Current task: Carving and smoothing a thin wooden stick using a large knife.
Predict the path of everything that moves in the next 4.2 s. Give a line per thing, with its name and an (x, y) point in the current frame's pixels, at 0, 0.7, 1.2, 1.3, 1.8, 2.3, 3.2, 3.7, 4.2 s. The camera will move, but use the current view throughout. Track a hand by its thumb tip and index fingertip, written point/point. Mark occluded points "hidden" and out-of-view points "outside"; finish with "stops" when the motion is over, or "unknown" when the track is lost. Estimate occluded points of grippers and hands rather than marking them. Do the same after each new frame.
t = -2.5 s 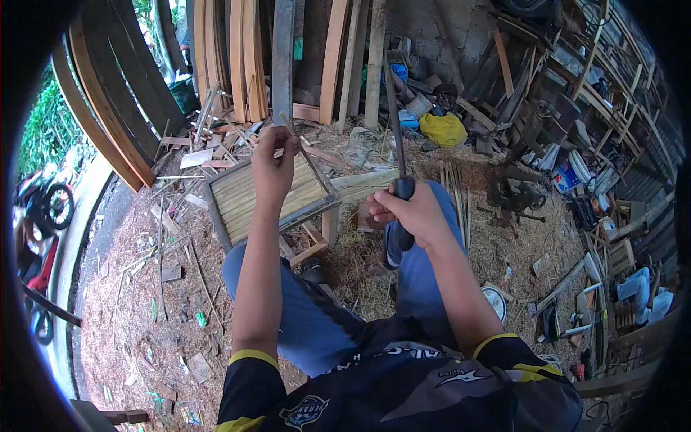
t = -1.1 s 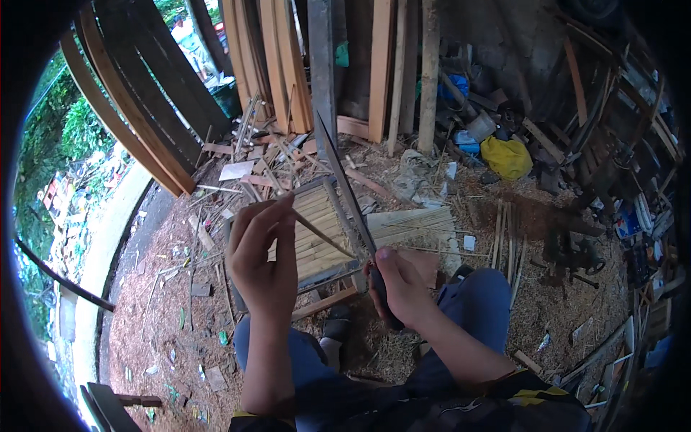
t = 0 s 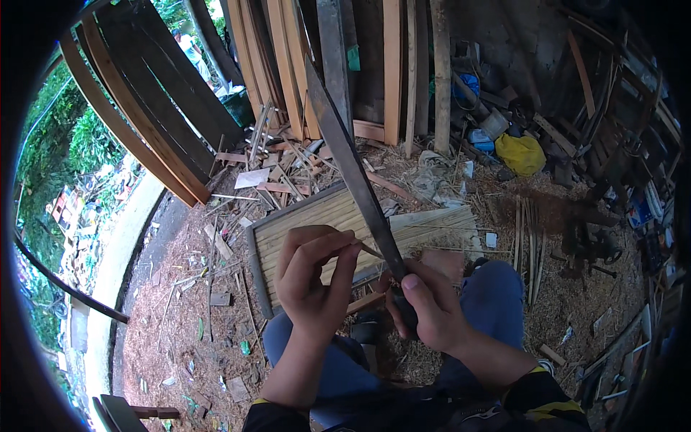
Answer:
large knife with black handle: (362, 192) (362, 192) (352, 194) (345, 194) (341, 232) (341, 241) (342, 269) (357, 243) (359, 265)
thin wooden stick: hidden (377, 250) (377, 257) (377, 258) (368, 277) (361, 275) (348, 283) (351, 274) (337, 275)
right hand: (405, 273)/(379, 280) (413, 279)/(388, 297) (413, 282)/(392, 301) (409, 282)/(396, 303) (389, 294)/(389, 309) (386, 299)/(384, 308) (385, 306)/(386, 313) (391, 293)/(395, 303) (387, 294)/(391, 302)

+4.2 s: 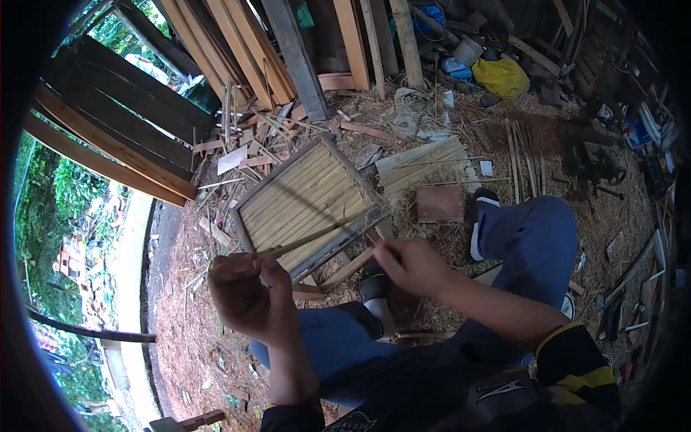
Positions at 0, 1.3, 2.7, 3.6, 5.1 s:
large knife with black handle: (340, 221) (383, 219) (332, 235) (324, 228) (322, 218)
thin wooden stick: (306, 240) (307, 231) (311, 246) (324, 255) (314, 253)
left hand: (266, 254)/(246, 258) (245, 245)/(235, 244) (239, 271)/(253, 275) (255, 292)/(276, 296) (236, 279)/(252, 288)
right hand: (376, 247)/(384, 254) (411, 241)/(423, 256) (384, 263)/(393, 267) (372, 256)/(384, 261) (365, 248)/(376, 258)

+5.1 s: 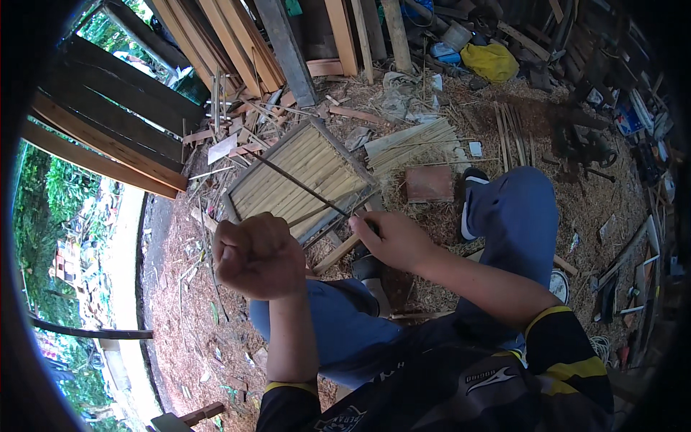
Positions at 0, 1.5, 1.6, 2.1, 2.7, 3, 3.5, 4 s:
large knife with black handle: (311, 192) (337, 180) (330, 182) (321, 174) (324, 189) (329, 173) (325, 171) (322, 173)
thin wooden stick: (302, 218) (349, 182) (349, 183) (346, 186) (339, 193) (338, 192) stops
left hand: (225, 246)/(242, 257) (275, 196)/(288, 214) (277, 196)/(290, 214) (270, 193)/(289, 212) (261, 204)/(281, 214) (262, 202)/(278, 209) (252, 197)/(272, 205) (261, 186)/(277, 197)
right hand: (354, 220)/(366, 231) (366, 206)/(376, 222) (365, 207)/(376, 223) (362, 208)/(372, 222) (358, 205)/(370, 220) (357, 206)/(371, 220) (355, 207)/(370, 225) (364, 205)/(378, 218)

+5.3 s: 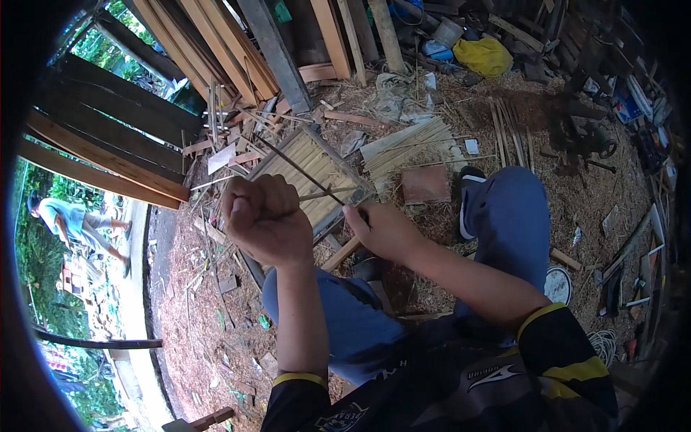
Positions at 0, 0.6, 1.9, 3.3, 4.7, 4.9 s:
large knife with black handle: (313, 180) (309, 182) (334, 177) (314, 156) (306, 190) (308, 180)
thin wooden stick: (310, 197) (305, 199) (294, 186) (272, 136) (297, 185) (298, 182)
left hand: (234, 193)/(255, 205) (228, 196)/(250, 206) (244, 134)/(263, 153) (218, 94)/(240, 108) (210, 219)/(237, 233) (207, 208)/(236, 227)
right hand: (345, 209)/(362, 224) (344, 206)/(360, 220) (346, 180)/(359, 219) (328, 167)/(346, 195) (338, 213)/(354, 227) (339, 201)/(355, 229)

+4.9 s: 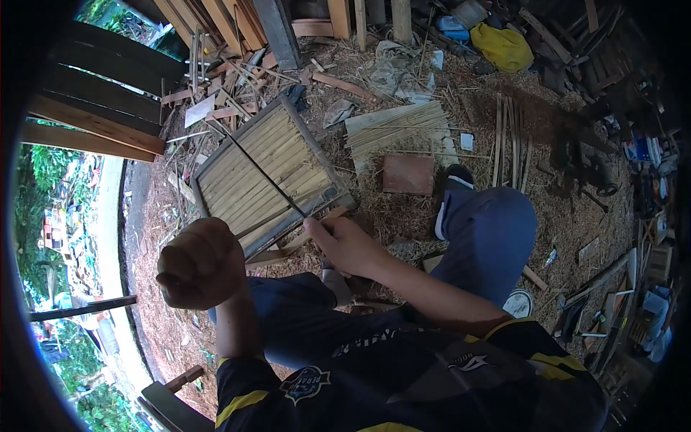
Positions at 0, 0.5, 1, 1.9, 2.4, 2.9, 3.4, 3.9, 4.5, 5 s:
large knife with black handle: (274, 187) (264, 203) (272, 201) (300, 182) (326, 175) (335, 183) (282, 203) (289, 202) (268, 221) (287, 208)
thin wooden stick: (254, 228) (260, 228) (264, 228) (263, 228) (259, 245) (246, 252) (265, 263) (279, 270) (294, 266) (289, 265)
left hand: (157, 278)/(190, 280) (154, 283)/(198, 280) (163, 284)/(202, 281) (159, 282)/(205, 275) (166, 281)/(206, 272) (145, 284)/(183, 281) (173, 312)/(213, 297) (188, 332)/(227, 312) (222, 364)/(256, 332) (222, 368)/(262, 330)
right hand: (306, 217)/(322, 244) (307, 231)/(324, 244) (310, 226)/(329, 238) (329, 209)/(346, 217) (348, 197)/(366, 209) (358, 204)/(372, 218) (327, 235)/(335, 236) (332, 242)/(343, 240) (325, 251)/(340, 256) (332, 237)/(344, 243)

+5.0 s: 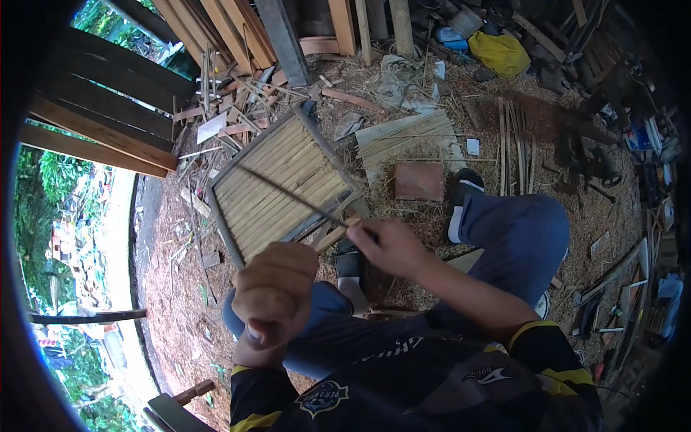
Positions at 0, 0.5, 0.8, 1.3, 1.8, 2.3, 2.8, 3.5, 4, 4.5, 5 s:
large knife with black handle: (308, 204) (321, 203) (318, 212) (358, 197) (370, 192) (375, 186) (348, 195) (274, 202) (297, 193) (281, 197) (285, 202)
thin wooden stick: (320, 234) (316, 236) (320, 236) (316, 240) (310, 243) (289, 237) (275, 236) (288, 229) (296, 222) (295, 220) (302, 221)
left hand: (245, 338)/(287, 309) (240, 318)/(274, 301) (220, 318)/(262, 299) (225, 320)/(262, 300) (204, 298)/(249, 287) (185, 269)/(228, 263) (174, 245)/(220, 241) (178, 265)/(225, 246) (182, 275)/(229, 254) (178, 264)/(230, 260) (181, 269)/(236, 267)
right hand: (352, 231)/(363, 239) (364, 224)/(373, 232) (365, 228)/(376, 235) (382, 219)/(393, 231) (389, 211)/(398, 232) (393, 200)/(397, 231) (363, 207)/(372, 237) (324, 233)/(339, 248) (332, 222)/(345, 236) (327, 228)/(346, 242) (335, 225)/(354, 238)

